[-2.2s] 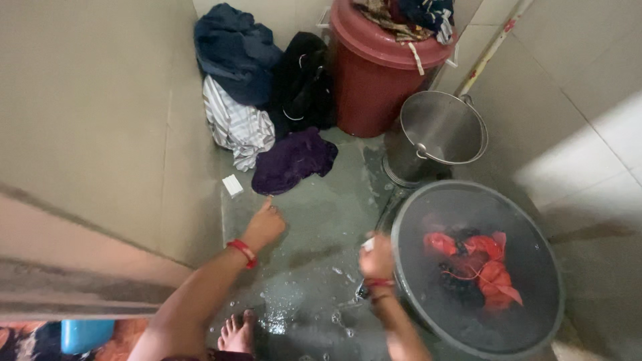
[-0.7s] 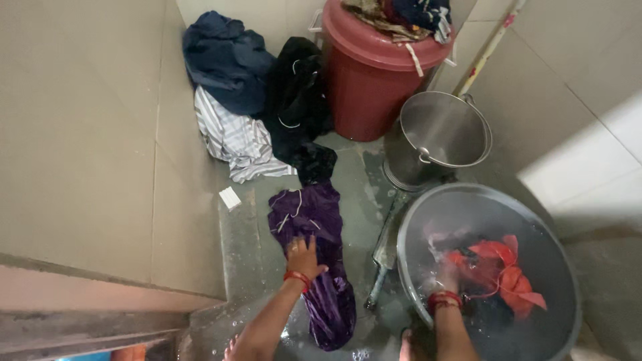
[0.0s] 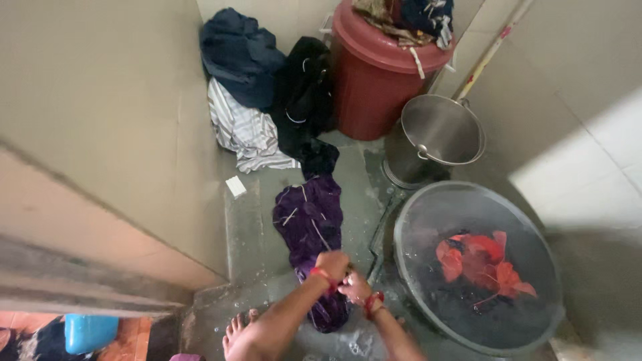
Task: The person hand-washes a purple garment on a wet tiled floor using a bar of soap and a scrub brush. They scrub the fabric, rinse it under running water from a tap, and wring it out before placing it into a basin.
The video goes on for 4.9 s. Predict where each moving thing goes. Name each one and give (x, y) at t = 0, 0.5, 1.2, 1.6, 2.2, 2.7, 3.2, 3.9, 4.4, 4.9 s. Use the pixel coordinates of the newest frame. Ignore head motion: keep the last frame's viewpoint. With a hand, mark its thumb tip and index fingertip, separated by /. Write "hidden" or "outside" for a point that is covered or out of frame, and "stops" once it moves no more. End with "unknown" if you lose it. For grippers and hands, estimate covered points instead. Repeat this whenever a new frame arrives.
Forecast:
purple garment: (313, 241) (313, 271) (336, 260) (373, 236) (324, 293) (332, 329) (364, 236) (371, 290) (328, 284) (348, 254)
white soap bar: (347, 280) (359, 318) outside stops
left hand: (344, 268)/(342, 264) (314, 192)/(314, 174) (325, 208)/(325, 166) (332, 193)/(336, 193) (349, 178)/(342, 172) (422, 241)/(413, 218) (400, 289)/(412, 247) (397, 246)/(408, 225) (313, 268)/(310, 247) (327, 240)/(331, 233)
right hand: (332, 286)/(339, 270) (338, 324)/(347, 298) (384, 174)/(373, 166) (482, 152)/(462, 148) (338, 245)/(352, 257) (320, 255)/(325, 258) (351, 215)/(353, 220) (303, 276)/(307, 272) (322, 262)/(327, 256) (361, 238)/(354, 226)

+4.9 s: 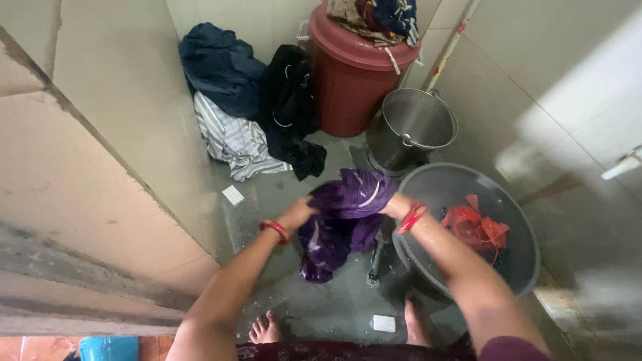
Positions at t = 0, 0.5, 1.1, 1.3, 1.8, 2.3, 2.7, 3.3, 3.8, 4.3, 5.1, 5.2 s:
purple garment: (343, 216) (322, 214) (355, 206) (352, 209) (429, 144) (336, 201) (372, 159) (361, 182) (334, 196) (319, 181) (367, 232) (365, 248)
left hand: (321, 211)/(324, 205) (307, 146)/(318, 144) (333, 198)/(342, 195) (342, 200)/(339, 182) (268, 206)/(268, 205) (335, 148)/(317, 126) (376, 134)/(340, 90) (334, 149)/(333, 108) (337, 157)/(339, 147) (297, 121)/(300, 119) (322, 259)/(320, 244) (316, 284)/(316, 278)
right hand: (353, 200)/(345, 190) (336, 225)/(335, 204) (369, 164)/(361, 159) (353, 169)/(347, 171) unknown

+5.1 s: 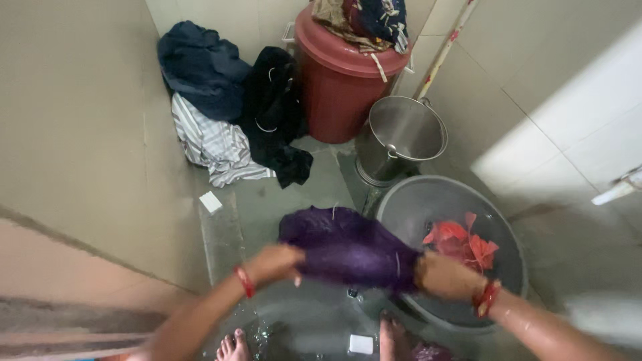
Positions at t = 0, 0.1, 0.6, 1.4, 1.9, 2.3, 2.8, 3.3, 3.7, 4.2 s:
purple garment: (346, 251) (345, 267) (351, 251) (346, 246) (339, 159) (328, 204) (322, 171) (306, 103) (292, 222) (292, 164)
left hand: (298, 280)/(297, 263) (293, 305)/(294, 297) (322, 235)/(319, 234) (293, 250)/(293, 236) (206, 87)/(204, 59) (98, 78)/(94, 72) (165, 30)/outside outside (254, 275)/(249, 271) (224, 215)/(228, 200)
right hand: (420, 283)/(421, 277) (424, 298)/(423, 292) (423, 318)/(427, 306) (419, 299)/(417, 289) (543, 104)/(542, 110) (599, 64)/(596, 72) (543, 48)/(544, 54) (549, 75)/(549, 78) (383, 279)/(383, 271) (379, 174)/(374, 164)

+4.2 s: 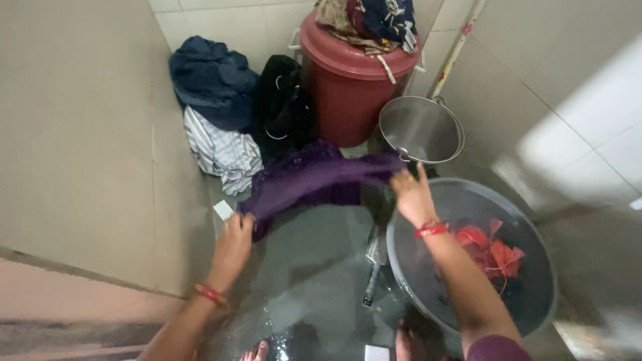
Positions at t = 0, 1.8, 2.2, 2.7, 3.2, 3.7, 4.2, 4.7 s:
purple garment: (311, 183) (311, 225) (314, 228) (314, 216) (308, 210) (312, 219) (306, 223) (302, 221)
white soap bar: (376, 354) (376, 354) outside hidden hidden hidden hidden hidden
left hand: (244, 236)/(247, 220) (321, 290)/(311, 266) (326, 296)/(313, 269) (291, 251)/(278, 231) (309, 290)/(308, 270) (283, 316)/(288, 297) (289, 316)/(279, 311) (279, 241)/(269, 221)
right hand: (402, 191)/(396, 181) (342, 317)/(336, 303) outside (340, 251)/(347, 246) (340, 256)/(339, 244) (334, 253)/(335, 242) (353, 227)/(360, 220) (346, 248)/(352, 245)

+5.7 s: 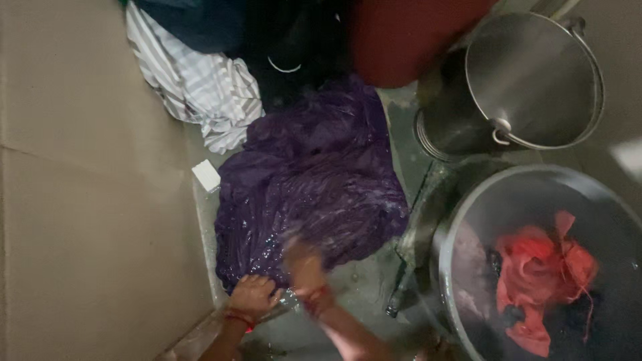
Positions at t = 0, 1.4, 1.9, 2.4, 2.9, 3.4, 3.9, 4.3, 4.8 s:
purple garment: (313, 189) (321, 183) (309, 195) (303, 189) (295, 195) stops
left hand: (282, 292)/(272, 288) (307, 229)/(298, 194) (325, 333)/(329, 301) (312, 288)/(316, 258) (300, 313)/(295, 310) stops
right hand: (313, 256)/(313, 235) (363, 236)/(366, 227) (358, 229)/(367, 224) (365, 228)/(372, 222) (326, 233)/(322, 227) (333, 222)/(327, 208) (317, 247)/(302, 235) (323, 226)/(311, 213) (307, 257)/(291, 252)

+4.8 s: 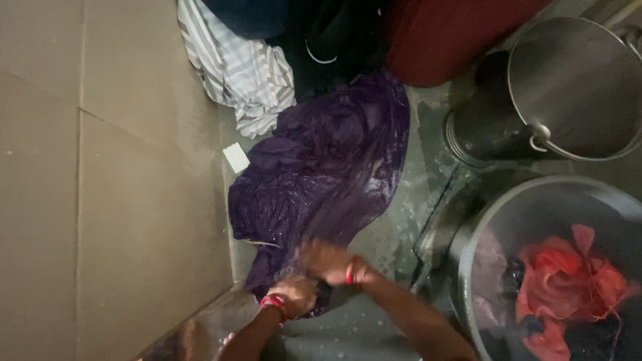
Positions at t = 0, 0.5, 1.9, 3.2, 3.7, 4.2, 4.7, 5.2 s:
purple garment: (319, 189) (332, 191) (355, 183) (345, 197) (349, 200) (345, 198) (346, 197) (351, 195)
white soap bar: hidden hidden hidden hidden hidden (402, 186) (431, 177) (308, 243)
left hand: (313, 299)/(307, 295) (330, 294)/(333, 272) (342, 238)/(341, 208) (283, 306)/(274, 297) stops
right hand: (327, 246)/(311, 240) (322, 244)/(313, 227) (383, 209)/(384, 202) (368, 176)/(361, 164) (347, 185)/(345, 176) (359, 187)/(351, 176) (416, 179)/(427, 171) (311, 242)/(311, 232)

